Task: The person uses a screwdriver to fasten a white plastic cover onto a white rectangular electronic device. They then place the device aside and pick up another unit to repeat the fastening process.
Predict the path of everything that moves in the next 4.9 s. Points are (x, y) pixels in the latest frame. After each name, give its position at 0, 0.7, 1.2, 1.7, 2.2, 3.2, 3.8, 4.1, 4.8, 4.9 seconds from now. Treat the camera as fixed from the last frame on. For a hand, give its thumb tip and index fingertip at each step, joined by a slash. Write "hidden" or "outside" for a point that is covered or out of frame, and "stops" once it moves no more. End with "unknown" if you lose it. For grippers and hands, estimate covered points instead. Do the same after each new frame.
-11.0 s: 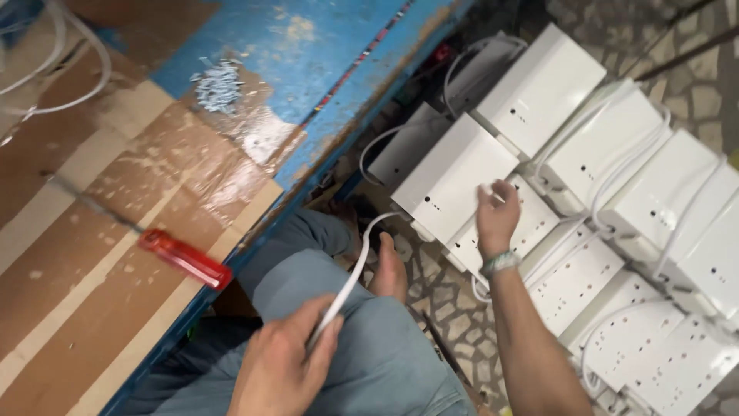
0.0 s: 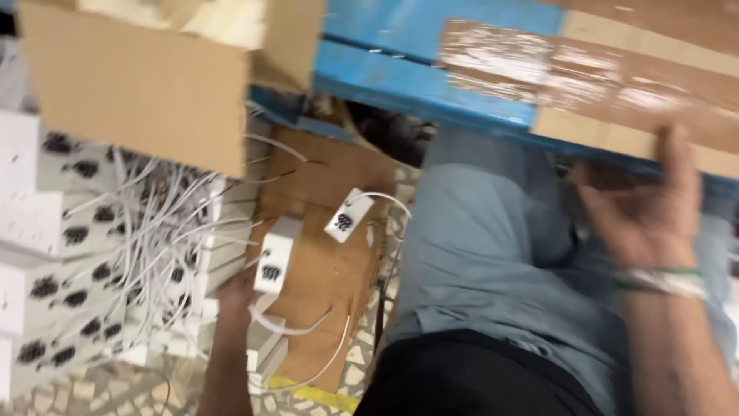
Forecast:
white rectangular device with cable: (276, 254) (334, 296) (393, 317) (603, 393) outside outside outside outside outside outside
left hand: (256, 276)/(259, 266) (177, 415)/(183, 382) unknown
right hand: (684, 135)/(630, 127) (530, 206)/(506, 186) (508, 216)/(429, 269) (665, 226)/(549, 170) outside outside outside outside outside outside

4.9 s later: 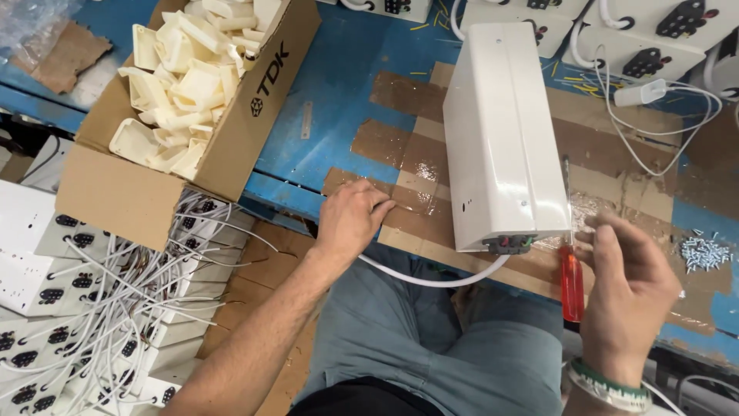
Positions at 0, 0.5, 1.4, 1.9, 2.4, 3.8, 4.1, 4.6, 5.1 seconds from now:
white rectangular device with cable: (505, 139) (505, 139) (503, 118) (544, 128) stops
white plastic cover: hidden hidden hidden hidden hidden (560, 315) (536, 330) (518, 317) (514, 328)
left hand: (392, 205)/(385, 200) (359, 141)/(339, 119) (455, 64)/(442, 48) (381, 178)/(380, 161) (229, 103)/(213, 85) (538, 291)/(557, 317) (524, 291)/(556, 339) (510, 277)/(533, 315) (513, 288)/(528, 324)
right hand: (600, 229)/(600, 214) (577, 254)/(580, 239) (493, 238)/(557, 188) (577, 260)/(617, 226) (566, 262)/(584, 253) (584, 330)/(589, 291) outside (705, 259)/(707, 256) (653, 271)/(655, 267)

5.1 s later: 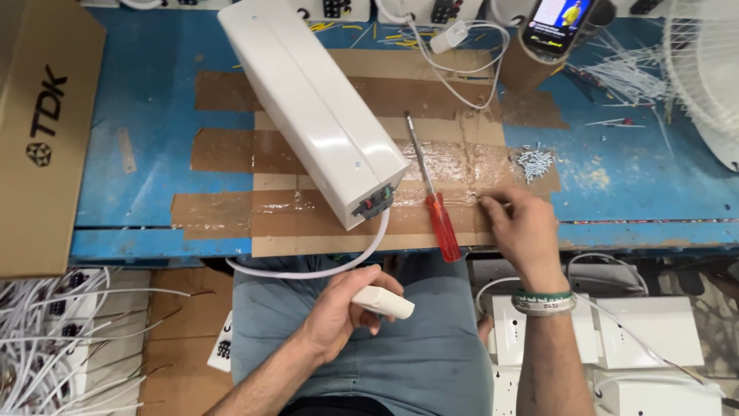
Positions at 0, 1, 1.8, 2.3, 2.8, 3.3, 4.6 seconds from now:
white plastic cover: (383, 303) (390, 313) (367, 317) (302, 269) (267, 253) (269, 257) (278, 241)
red-handled screwdriver: (433, 196) (433, 196) (433, 196) (464, 211) (393, 285) (399, 292) (368, 280)
small silver screw: hidden (400, 276) (343, 252) (307, 238) (264, 217) (282, 226) (270, 164)
left hand: (370, 266)/(396, 292) (389, 271)/(399, 283) (374, 287)/(380, 295) (290, 234)/(308, 239) (250, 222)/(264, 221) (261, 224)/(275, 222) (237, 212)/(285, 211)
right hand: (485, 199)/(487, 195) (406, 274)/(404, 271) (419, 242)/(421, 234) (470, 244)/(464, 224) (410, 309)/(406, 270) (418, 307)/(409, 276) (380, 303)/(367, 285)

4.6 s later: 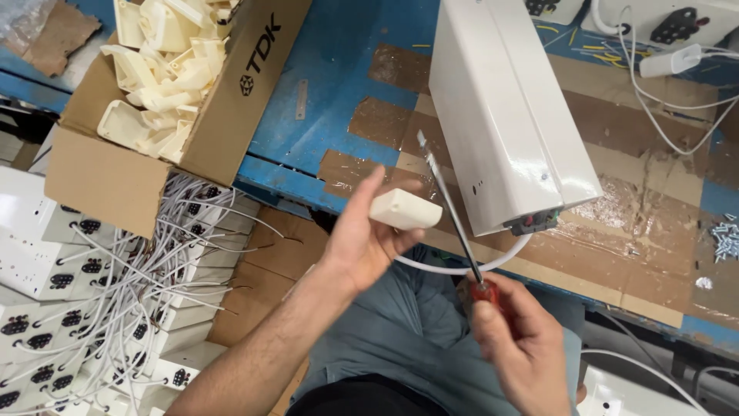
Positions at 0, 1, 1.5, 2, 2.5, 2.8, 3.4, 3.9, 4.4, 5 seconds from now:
white plastic cover: (405, 210) (546, 304) (568, 239) (578, 247) (580, 249) (568, 228) (559, 216) (564, 216) (566, 218) (568, 223)
red-handled screwdriver: (479, 280) (607, 299) outside (695, 415) (697, 394) (659, 370) (644, 361) (649, 361) (661, 366) (669, 371)
small silver screw: (420, 136) (628, 99) (594, 240) (584, 246) (595, 251) (577, 227) hidden hidden hidden hidden
left hand: (382, 172)/(420, 185) (533, 288)/(547, 298) (552, 244)/(560, 237) (575, 259)/(564, 238) (584, 264)/(552, 232) (567, 243)/(556, 229) (565, 229)/(547, 224) (544, 229)/(545, 233) (546, 235)/(549, 240) (543, 239)/(546, 246)
right hand: (483, 306)/(472, 283) (559, 325)/(574, 302) outside/(717, 415) outside/(716, 412) outside/(715, 389) (656, 397)/(655, 363) (651, 389)/(643, 360) (662, 389)/(656, 366) (663, 399)/(672, 379) (666, 400)/(669, 377)

